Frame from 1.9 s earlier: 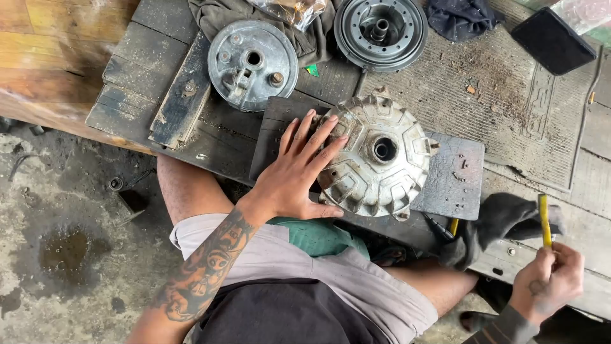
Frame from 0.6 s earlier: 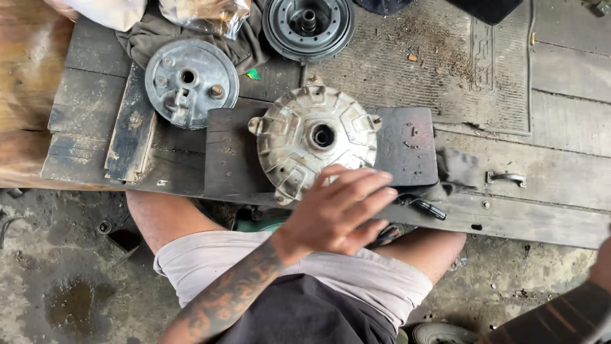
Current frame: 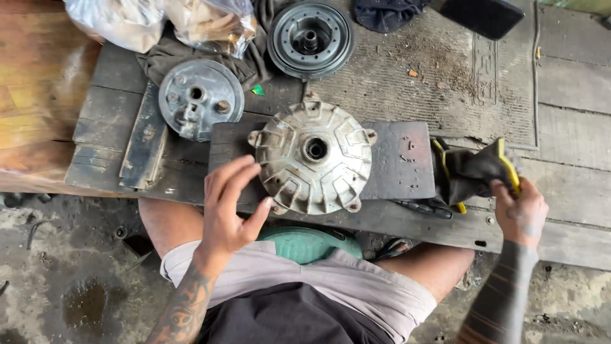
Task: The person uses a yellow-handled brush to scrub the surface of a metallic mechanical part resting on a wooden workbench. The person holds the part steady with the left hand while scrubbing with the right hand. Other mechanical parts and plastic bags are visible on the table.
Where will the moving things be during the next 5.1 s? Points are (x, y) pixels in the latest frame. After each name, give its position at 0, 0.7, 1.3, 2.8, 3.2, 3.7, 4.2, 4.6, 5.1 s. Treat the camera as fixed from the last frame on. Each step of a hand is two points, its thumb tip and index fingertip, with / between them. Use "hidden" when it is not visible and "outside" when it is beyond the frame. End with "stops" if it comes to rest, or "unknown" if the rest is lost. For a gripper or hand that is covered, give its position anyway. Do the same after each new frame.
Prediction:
yellow-handled brush: (510, 172) (431, 150) (418, 153) (381, 181) (384, 172) (379, 175) (370, 178) stops
left hand: (273, 200)/(260, 167) (296, 209)/(268, 145) (295, 212)/(272, 144) (297, 211)/(276, 147) stops
right hand: (496, 181)/(511, 180) (418, 155)/(433, 155) (404, 162)/(413, 162) (377, 184)/(389, 186) (377, 178)/(391, 180) (375, 178)/(389, 181) (368, 183)/(382, 183) stops

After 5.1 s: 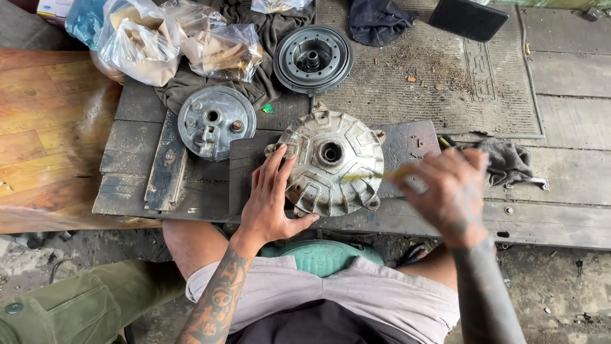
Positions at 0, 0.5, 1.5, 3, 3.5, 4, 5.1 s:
yellow-handled brush: (384, 176) (385, 159) (394, 208) (359, 180) (365, 190) (365, 190) (356, 164)
left hand: (319, 215)/(295, 155) (318, 217)/(296, 155) (328, 211)/(292, 148) (335, 198)/(315, 139) stops
right hand: (388, 178)/(399, 177) (389, 167)/(396, 166) (400, 233)/(404, 214) (382, 215)/(365, 182) (388, 219)/(369, 187) (395, 225)/(371, 188) (373, 208)/(365, 165)

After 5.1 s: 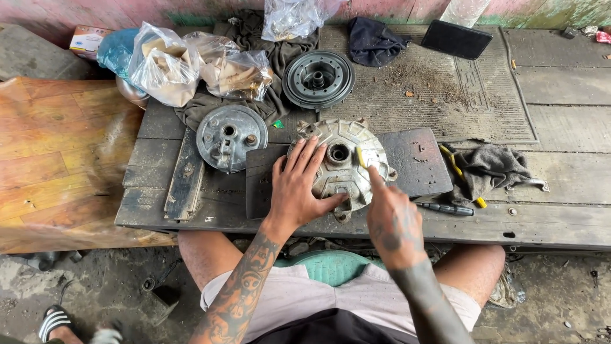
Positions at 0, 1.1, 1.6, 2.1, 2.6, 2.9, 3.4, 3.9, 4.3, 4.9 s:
yellow-handled brush: (365, 165) (376, 187) (375, 190) (379, 199) (380, 194) (375, 188) (379, 194) stops
right hand: (383, 205)/(373, 167) (402, 210)/(380, 185) (399, 218)/(382, 193) (402, 225)/(384, 201) (404, 221)/(385, 197) (397, 218)/(379, 191) (396, 221)/(387, 196) (387, 225)/(379, 200) (384, 227)/(380, 204) (383, 222)/(382, 203)

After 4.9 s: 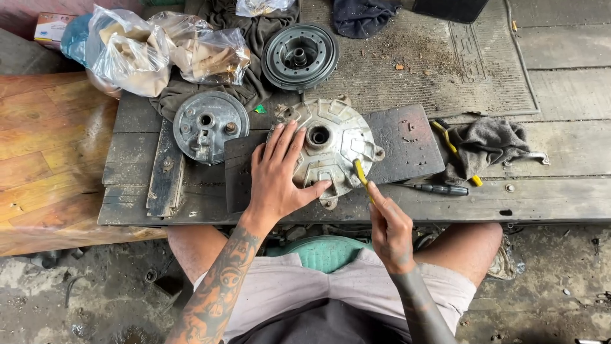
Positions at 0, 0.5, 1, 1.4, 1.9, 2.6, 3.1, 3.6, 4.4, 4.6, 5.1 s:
yellow-handled brush: (365, 183) (367, 195) (366, 183) (364, 188) (356, 173) (350, 164) (357, 162) (358, 156) (358, 151) (361, 164) (376, 153)
right hand: (371, 208)/(369, 189) (373, 215)/(367, 195) (380, 209)/(372, 189) (381, 210)/(369, 189) (376, 198)/(361, 176) (375, 196)/(357, 169) (386, 197)/(365, 162) (385, 182)/(365, 155) (378, 181)/(365, 153) (385, 187)/(366, 161) (393, 157)/(379, 145)

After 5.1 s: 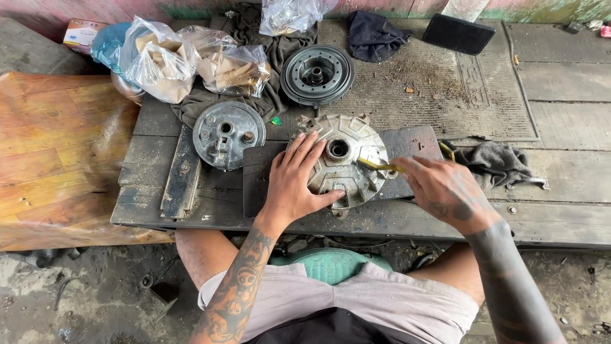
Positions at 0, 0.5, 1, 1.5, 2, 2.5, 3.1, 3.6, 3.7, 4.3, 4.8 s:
yellow-handled brush: (390, 167) (406, 141) (405, 141) (400, 144) (395, 160) (396, 167) (382, 156) (387, 159) (387, 154) (404, 157) (413, 165)
left hand: (342, 196)/(324, 141) (349, 212)/(319, 144) (334, 210)/(315, 151) (331, 209)/(316, 150) stops
right hand: (406, 172)/(392, 161) (384, 162)/(392, 150) (383, 159)/(392, 151) (381, 157)/(390, 155) (377, 170)/(385, 168) (375, 169)/(384, 173) (370, 165)/(373, 163) (359, 169)/(371, 171) (367, 162)/(374, 165) (387, 159)/(395, 167) (392, 160)/(406, 174)

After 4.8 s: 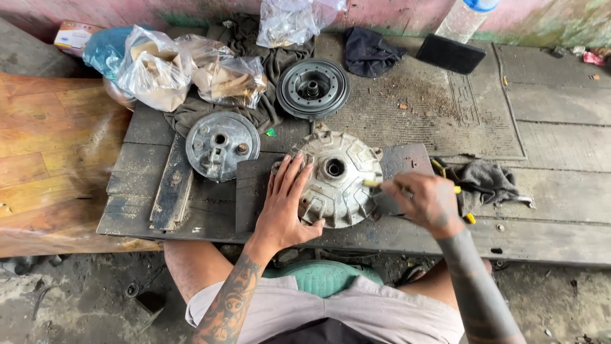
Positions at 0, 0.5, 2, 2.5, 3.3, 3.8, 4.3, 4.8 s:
right hand: (385, 181)/(399, 194) (398, 189)/(407, 199) (390, 186)/(401, 200) (381, 184)/(394, 200) (385, 184)/(399, 207) (390, 186)/(404, 206) (396, 182)/(407, 204) (389, 189)/(391, 187)

